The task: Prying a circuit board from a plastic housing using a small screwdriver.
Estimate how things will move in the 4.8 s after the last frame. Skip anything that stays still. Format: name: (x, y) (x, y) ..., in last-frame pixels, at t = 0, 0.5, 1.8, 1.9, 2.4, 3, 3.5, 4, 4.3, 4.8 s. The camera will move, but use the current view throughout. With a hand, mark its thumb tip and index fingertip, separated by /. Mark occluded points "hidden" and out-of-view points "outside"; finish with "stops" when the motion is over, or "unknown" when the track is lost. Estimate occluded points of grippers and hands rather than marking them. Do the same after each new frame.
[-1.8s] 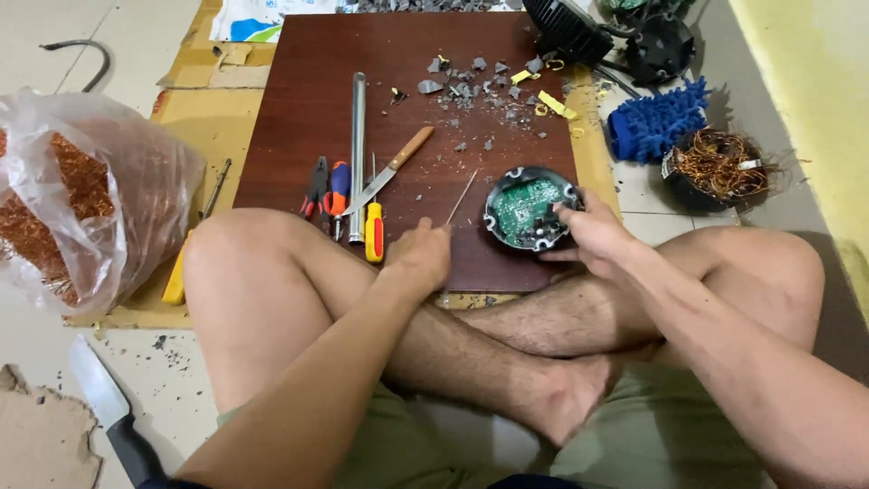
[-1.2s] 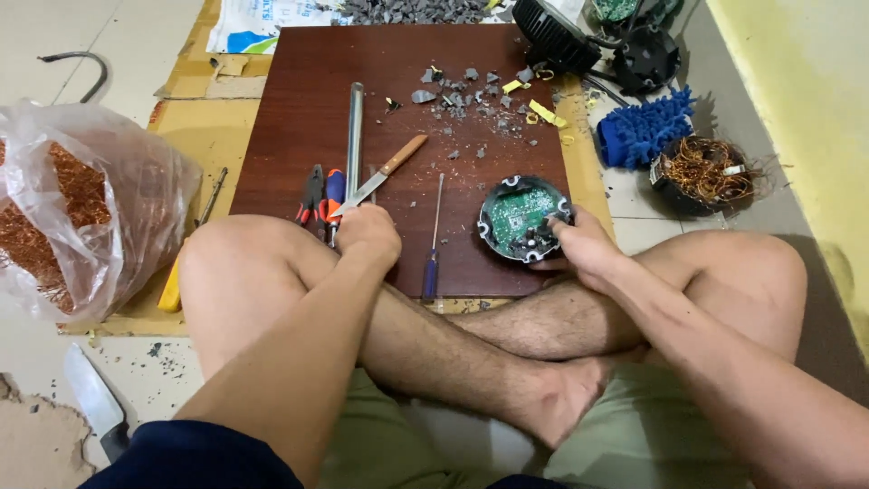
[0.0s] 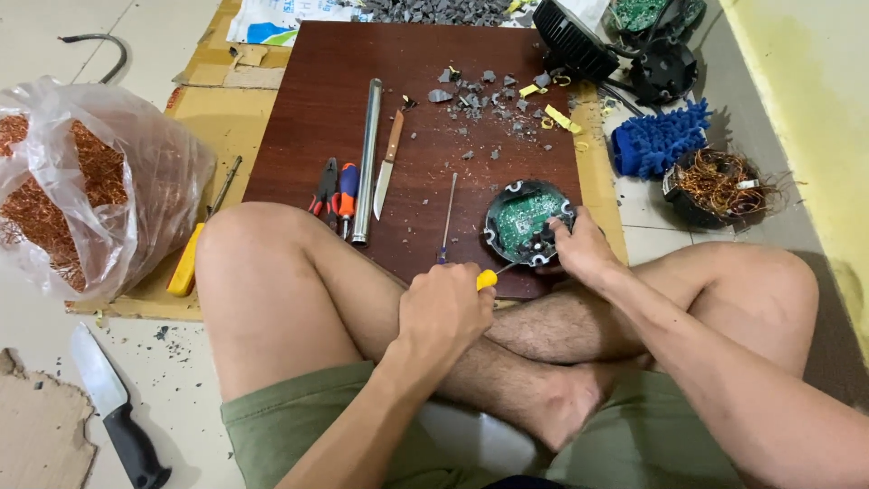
yellow and red screwdriver: (489, 277) (490, 278) (506, 295) (510, 278) (505, 294) (511, 304) (513, 298) (496, 283) (496, 286) (508, 277)
left hand: (482, 292)/(474, 290) (485, 294)/(472, 289) (501, 316)/(481, 291) (490, 304)/(483, 283) (516, 309)/(499, 312) (507, 299)/(515, 324) (499, 286)/(513, 312) (482, 291)/(472, 294) (492, 297)/(470, 281) (489, 301)/(476, 281)

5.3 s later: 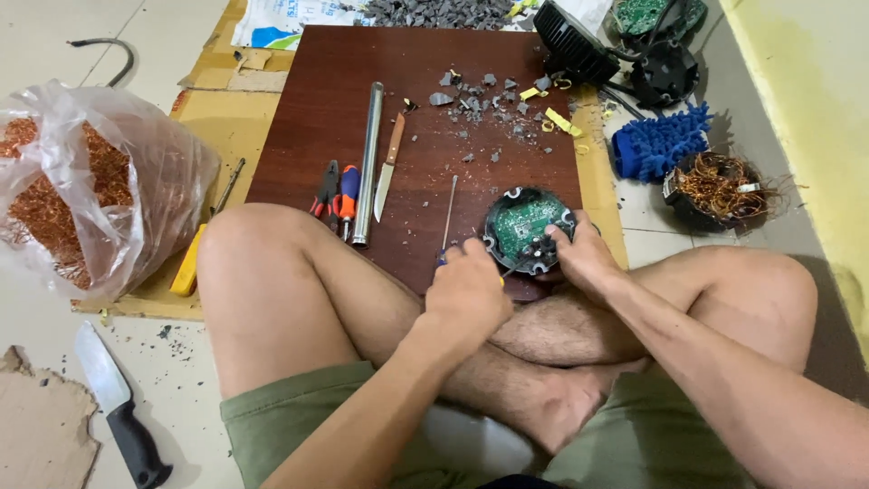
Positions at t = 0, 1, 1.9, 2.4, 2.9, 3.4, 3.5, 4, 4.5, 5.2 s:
left hand: (508, 292)/(475, 268) (492, 295)/(465, 274) (485, 280)/(474, 281) (506, 278)/(485, 278) (510, 277)/(488, 277) (496, 279)/(490, 284) (505, 278)/(497, 285) (498, 272)/(477, 275) (496, 269)/(476, 272) (499, 267)/(495, 285)

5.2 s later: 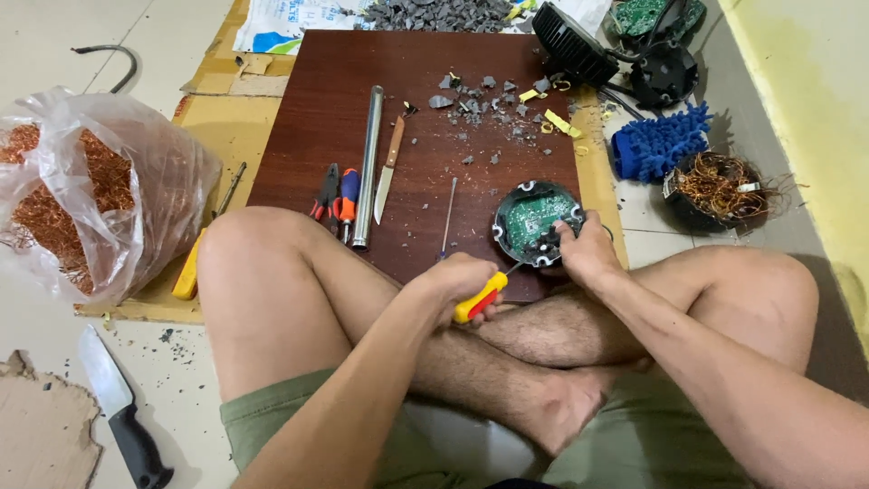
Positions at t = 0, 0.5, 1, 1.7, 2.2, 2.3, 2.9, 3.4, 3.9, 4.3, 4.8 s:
round black housing with green circuit board: (538, 224) (529, 227) (529, 225) (536, 223) (554, 188) (555, 164) (555, 180) (566, 213) (555, 218) (557, 222) (564, 217)
yellow and red screwdriver: (494, 284) (496, 262) (488, 278) (490, 261) (461, 210) stops
left hand: (496, 265)/(493, 283) (481, 272)/(472, 265) (485, 285)/(479, 287) (488, 272)/(479, 274) (473, 218)/(475, 219) (482, 213)/(500, 223) (461, 227)/(495, 230) (482, 246)/(489, 247) (470, 203)/(469, 209) (519, 221)/(518, 227) (536, 207)/(532, 224)
right hand: (555, 226)/(574, 220) (546, 228)/(565, 220) (541, 226)/(558, 226) (555, 224)/(576, 231) (559, 198)/(586, 192) (546, 185)/(591, 168) (570, 190)/(582, 192) (582, 219)/(588, 232) (572, 226)/(572, 234) stops

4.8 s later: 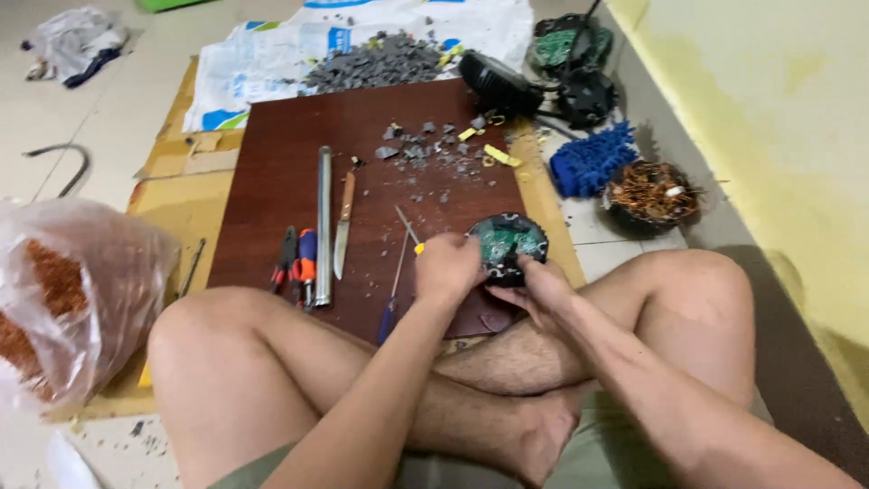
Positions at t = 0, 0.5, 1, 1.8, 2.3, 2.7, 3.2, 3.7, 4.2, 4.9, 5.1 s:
round black housing with green circuit board: (508, 249) (482, 261) (489, 253) (490, 270) (490, 279) (496, 274) (514, 258) (505, 272) (498, 272) (516, 261) (518, 259)
thin blue-handled screwdriver: (394, 295) (396, 283) (390, 280) (423, 342) (425, 336) (456, 338) (451, 333) (454, 317) (431, 332) (454, 343) (454, 347)
left hand: (477, 245)/(478, 260) (407, 310)/(394, 290) (402, 286)/(399, 274) (429, 350)/(438, 335) (416, 344)/(433, 339) (462, 365)/(467, 361) (461, 347)/(469, 342) (470, 349)/(475, 344) (431, 354)/(439, 351) (476, 345)/(482, 332) (478, 352)/(483, 335)
right hand: (517, 254)/(524, 260) (491, 266)/(506, 258) (503, 257)/(522, 239) (486, 251)/(495, 236) (492, 256)/(497, 240) (505, 250)/(513, 239) (523, 243)/(539, 238) (515, 260)/(529, 252) (510, 256)/(521, 244) (534, 243)/(550, 241) (535, 242)/(552, 238)

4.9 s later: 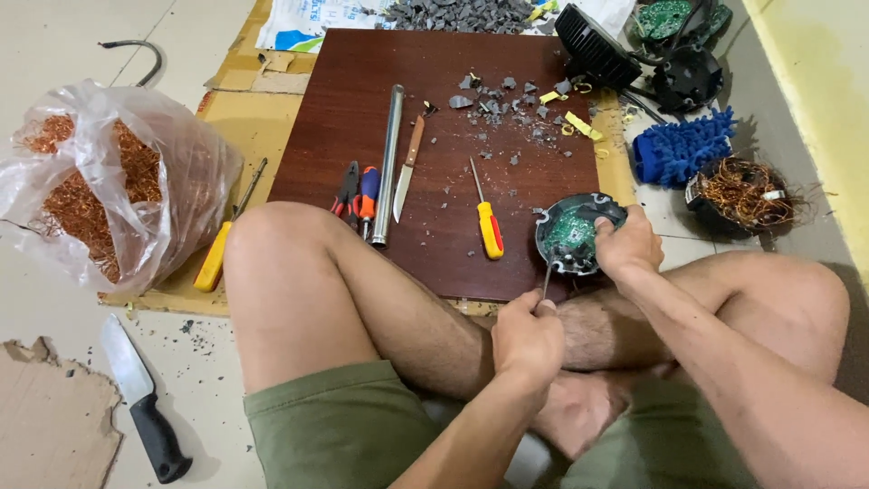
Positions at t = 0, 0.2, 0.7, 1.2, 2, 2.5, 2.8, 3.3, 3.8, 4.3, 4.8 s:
round black housing with green circuit board: (578, 235) (581, 233) (574, 226) (568, 220) (566, 223) (557, 231) (552, 232) (548, 232) (568, 226) (562, 217) (557, 222)
thin blue-handled screwdriver: (543, 295) (545, 298) (517, 285) (490, 257) (447, 215) stops
red and black cutting pliers: (348, 192) (348, 192) (348, 192) (348, 192) (355, 179) (397, 170) (432, 163) (510, 260) (553, 264) (560, 244) (543, 240)
left hand: (544, 306)/(545, 296) (546, 313)/(547, 299) (506, 296)/(516, 284) (457, 246)/(442, 220) (360, 217)/(350, 215) (361, 184)/(341, 196) (409, 189)/(406, 169) (518, 273)/(487, 250) (537, 263)/(519, 269) (558, 277)/(551, 288) (530, 274)/(516, 265)
right hand: (604, 219)/(619, 220) (605, 217)/(622, 217) (593, 204)/(610, 192) (569, 227)/(605, 200) (562, 222)/(591, 200) (583, 194)/(584, 197) (582, 197)/(583, 202) (585, 200)/(585, 202) (595, 207)/(611, 200) (611, 197)/(609, 207) (575, 228)/(568, 205)

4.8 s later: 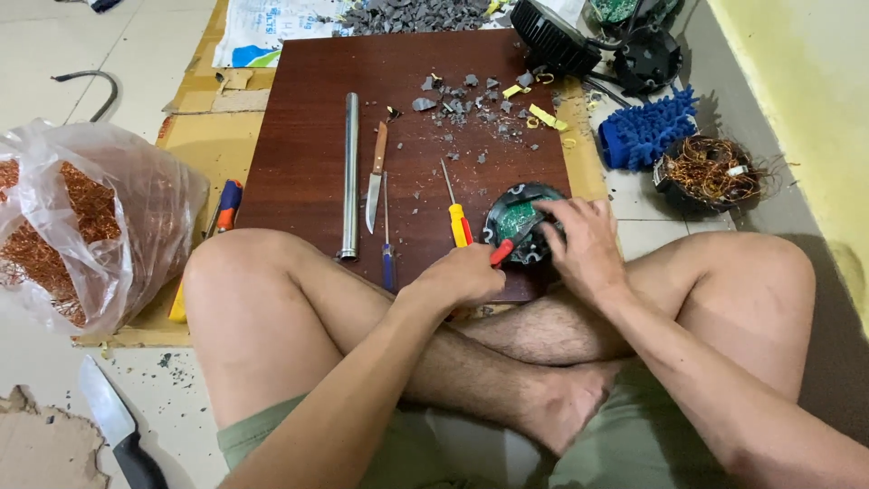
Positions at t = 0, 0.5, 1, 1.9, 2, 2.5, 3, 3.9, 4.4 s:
round black housing with green circuit board: (524, 224) (527, 225) (525, 220) (519, 242) (519, 243) (522, 245) (519, 240) (537, 211) (530, 221)
red and black cutting pliers: (504, 249) (488, 248) (462, 244) (473, 255) (475, 256) (491, 259) (514, 267) (502, 250) (396, 222)
left hand: (500, 280)/(488, 271) (463, 273)/(460, 266) (469, 256)/(452, 236) (461, 263)/(476, 233) (462, 263)/(475, 233) (476, 259)/(483, 234) (497, 275)/(489, 284) (482, 277)/(486, 256) (417, 229)/(415, 241)
right hand: (544, 228)/(534, 205) (696, 141)/(711, 130) (542, 209)/(555, 195) (543, 217)/(537, 200) (542, 218)/(537, 201) (544, 219)/(537, 204) (551, 213)/(541, 199) (552, 236)/(538, 212) (680, 144)/(727, 132)

